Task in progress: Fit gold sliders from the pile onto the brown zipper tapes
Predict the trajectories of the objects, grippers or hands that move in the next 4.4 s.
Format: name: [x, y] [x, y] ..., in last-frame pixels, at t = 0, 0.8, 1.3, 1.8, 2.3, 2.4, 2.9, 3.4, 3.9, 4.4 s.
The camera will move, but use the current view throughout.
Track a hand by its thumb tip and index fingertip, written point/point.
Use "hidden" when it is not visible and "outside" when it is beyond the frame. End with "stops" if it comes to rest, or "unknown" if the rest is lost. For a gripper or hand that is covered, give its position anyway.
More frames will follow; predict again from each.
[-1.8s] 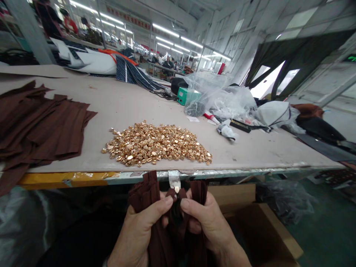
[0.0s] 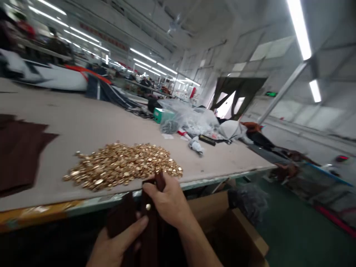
thick bundle of brown zipper tapes: [122, 226] [103, 246] [95, 254] [110, 255] [109, 255] [108, 256] [119, 259] [113, 256] [118, 256] [113, 246]
thin bundle of brown zippers with sliders: [161, 189] [127, 186] [145, 188] [165, 230] [157, 231] [158, 227] [163, 233] [171, 235] [175, 239] [168, 230]
single brown zipper tape: hidden hidden hidden hidden hidden hidden hidden outside outside [140, 263]
left hand: [143, 215]/[140, 216] [133, 232]/[127, 243] [123, 227]/[123, 228] [133, 234]/[135, 231] [135, 237]/[136, 240] [135, 239]/[136, 241] [147, 265]/[145, 265] [141, 239]/[137, 238] [144, 233]/[140, 246] [139, 223]/[134, 242]
right hand: [144, 186]/[144, 188] [117, 188]/[128, 189] [133, 189]/[139, 195] [146, 230]/[147, 233] [144, 222]/[145, 226] [143, 219]/[146, 223] [134, 254]/[145, 245] [149, 236]/[149, 238] [151, 238]/[149, 240] [154, 220]/[157, 231]

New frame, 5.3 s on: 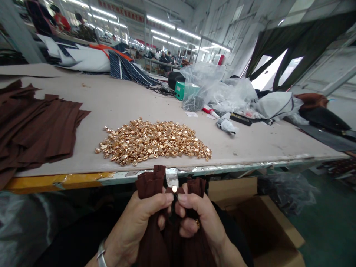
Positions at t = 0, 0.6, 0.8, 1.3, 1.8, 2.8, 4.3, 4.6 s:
thick bundle of brown zipper tapes: [151, 208] [151, 208] [151, 208] [151, 207] [151, 201] [149, 208] [143, 216] [134, 212]
thin bundle of brown zippers with sliders: [196, 204] [197, 203] [196, 203] [193, 203] [193, 200] [186, 198] [197, 175] [192, 198]
single brown zipper tape: [174, 230] [175, 230] [175, 229] [174, 228] [174, 224] [174, 218] hidden hidden
left hand: [176, 196]/[171, 207] [174, 195]/[170, 205] [173, 194]/[170, 207] [172, 195]/[172, 205] [175, 189]/[171, 197] [174, 199]/[169, 205] [168, 209]/[165, 216] [160, 202]/[162, 194]
right hand: [180, 195]/[185, 206] [183, 189]/[188, 201] [182, 193]/[187, 203] [178, 192]/[182, 205] [177, 188]/[182, 201] [166, 174]/[170, 182] [186, 156]/[185, 157] [170, 179]/[172, 182]

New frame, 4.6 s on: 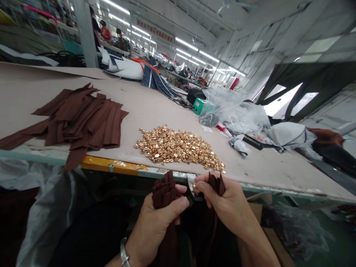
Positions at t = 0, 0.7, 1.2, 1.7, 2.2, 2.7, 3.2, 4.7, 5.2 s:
thick bundle of brown zipper tapes: [165, 202] [171, 211] [168, 205] [168, 205] [174, 212] [176, 208] [180, 212] [173, 212] [174, 210]
thin bundle of brown zippers with sliders: [214, 200] [215, 217] [212, 217] [218, 186] [222, 224] [215, 215] [220, 216] [220, 234] [222, 218]
gold zipper slider: [195, 187] [192, 204] [191, 206] [190, 208] [195, 208] [195, 197] [195, 190] stops
left hand: [188, 197]/[186, 192] [194, 210]/[194, 203] [193, 207]/[190, 206] [189, 204]/[187, 205] [190, 206]/[192, 212] [194, 199]/[193, 202] [204, 218]/[198, 220] [190, 212]/[185, 218] [191, 205]/[191, 217]
right hand: [197, 180]/[195, 185] [196, 201]/[193, 206] [194, 204]/[192, 212] [206, 169]/[203, 165] [198, 212]/[195, 214] [201, 204]/[195, 198] [195, 210]/[194, 202] [202, 228]/[199, 228] [206, 207]/[202, 214]

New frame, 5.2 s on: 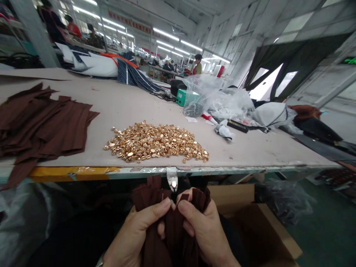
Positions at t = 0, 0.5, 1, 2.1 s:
thick bundle of brown zipper tapes: [150, 209] [150, 199] [153, 196] [153, 191]
thin bundle of brown zippers with sliders: [200, 208] [192, 200] [190, 197] [191, 194]
single brown zipper tape: [174, 230] [173, 221] [173, 217] [173, 210]
left hand: [169, 200]/[169, 213] [170, 194]/[170, 202] [173, 192]/[174, 198] [173, 184]/[168, 195]
right hand: [181, 200]/[180, 208] [179, 192]/[183, 203] [177, 189]/[181, 199] [176, 181]/[182, 192]

